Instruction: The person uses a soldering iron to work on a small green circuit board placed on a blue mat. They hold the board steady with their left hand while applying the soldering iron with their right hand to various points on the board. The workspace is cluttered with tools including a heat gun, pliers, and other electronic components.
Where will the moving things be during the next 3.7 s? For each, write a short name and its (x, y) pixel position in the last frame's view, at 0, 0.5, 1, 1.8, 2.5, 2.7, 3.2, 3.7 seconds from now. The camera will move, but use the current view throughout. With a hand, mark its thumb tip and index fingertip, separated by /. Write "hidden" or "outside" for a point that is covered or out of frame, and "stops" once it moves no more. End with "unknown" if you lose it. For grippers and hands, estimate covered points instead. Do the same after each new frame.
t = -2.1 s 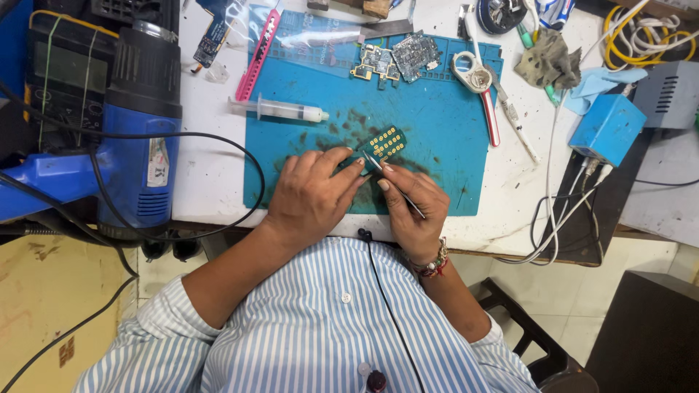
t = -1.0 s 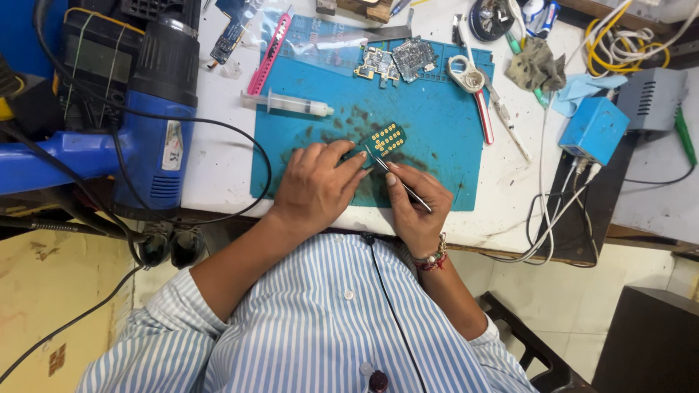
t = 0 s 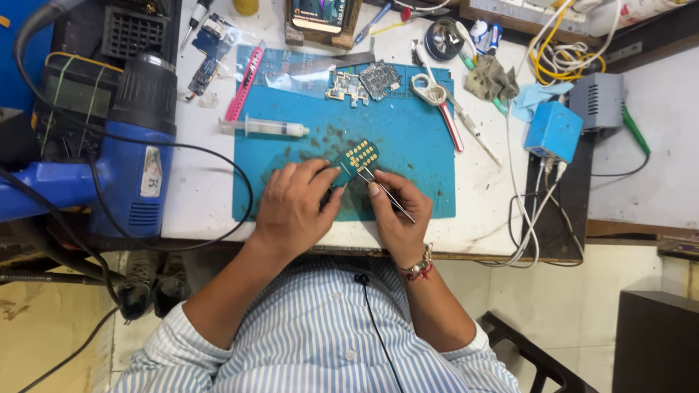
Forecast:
small green circuit board with gold pads: (354, 163) (351, 152) stops

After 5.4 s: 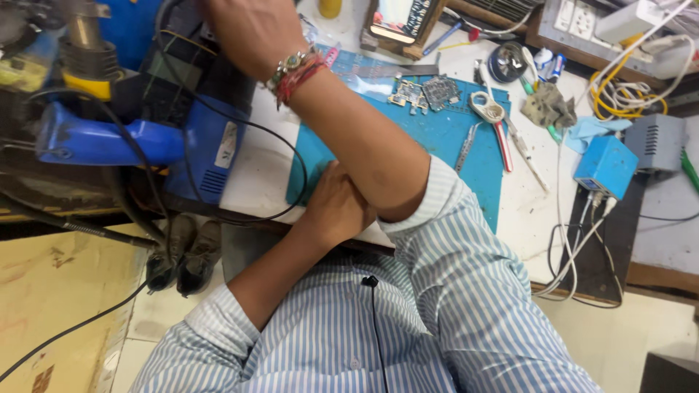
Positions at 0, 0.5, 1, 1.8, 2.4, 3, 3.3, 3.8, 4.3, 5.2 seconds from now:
left hand: (380, 191)/(384, 181) (384, 187)/(381, 174) (389, 187)/(385, 168) (398, 222)/(386, 182) (397, 187)/(388, 167) stops

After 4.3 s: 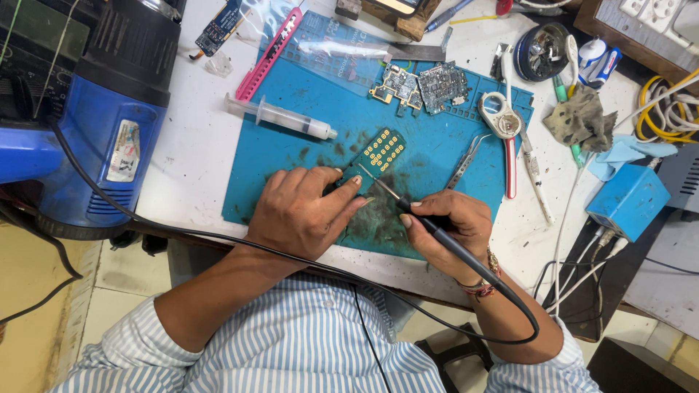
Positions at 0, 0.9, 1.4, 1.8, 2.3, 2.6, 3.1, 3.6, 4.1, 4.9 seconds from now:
small green circuit board with gold pads: (372, 159) (374, 160) (374, 159) (374, 160) (373, 160) (371, 161) (382, 168) (382, 168) (386, 171) (384, 165)
black corded soldering iron: (434, 228) (432, 228) (431, 227) (430, 226) (427, 226) (426, 221) (481, 203) (464, 209) (465, 206) (436, 223)
left hand: (359, 207)/(354, 181) (360, 207)/(353, 181) (358, 207)/(353, 181) (359, 207)/(354, 181) (359, 208)/(354, 182) (361, 214)/(353, 182) (380, 187)/(391, 115) (390, 220)/(410, 142) (369, 208)/(399, 130) (369, 206)/(394, 126)
right hand: (406, 217)/(419, 209) (403, 218)/(415, 208) (402, 217)/(414, 208) (402, 218)/(414, 207) (400, 217)/(411, 206) (402, 214)/(413, 203) (462, 186)/(477, 176) (446, 192)/(453, 177) (431, 190)/(438, 187) (408, 210)/(421, 202)

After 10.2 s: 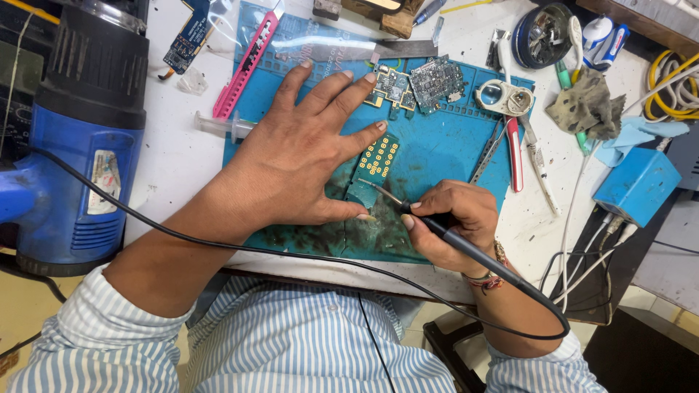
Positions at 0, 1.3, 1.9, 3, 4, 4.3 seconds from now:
small green circuit board with gold pads: hidden (373, 170) (388, 165) (393, 165) (399, 174) (389, 168)
black corded soldering iron: (438, 228) (444, 229) (489, 197) (478, 209) (503, 207) (454, 211)
clear plastic syringe: (236, 128) (236, 128) (236, 128) (256, 134) (273, 133) (265, 125)
right hand: (409, 214)/(420, 210) (418, 212)/(430, 209) (468, 174)/(483, 167) (459, 191)/(472, 183) (487, 185)/(504, 176) (431, 196)/(443, 186)

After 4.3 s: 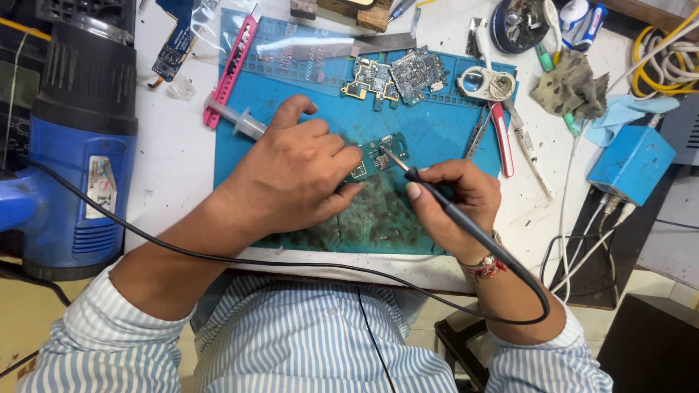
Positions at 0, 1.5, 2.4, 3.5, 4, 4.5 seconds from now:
small green circuit board with gold pads: (371, 159) (358, 165) (356, 163) (356, 163) stops
black corded soldering iron: (441, 200) (426, 211) (420, 211) (419, 210) (419, 212) (421, 203)
clear plastic syringe: (247, 123) (242, 120) (241, 122) (241, 122) (241, 122) (226, 111)
left hand: (356, 191)/(344, 165) (349, 196)/(338, 176) (347, 194)/(337, 176) (347, 194)/(337, 178) (346, 194)/(335, 180) (342, 164)/(342, 151)
right hand: (417, 186)/(429, 175) (400, 201)/(410, 191) (391, 202)/(403, 189) (389, 201)/(401, 188) (388, 202)/(399, 189) (390, 193)/(400, 182)

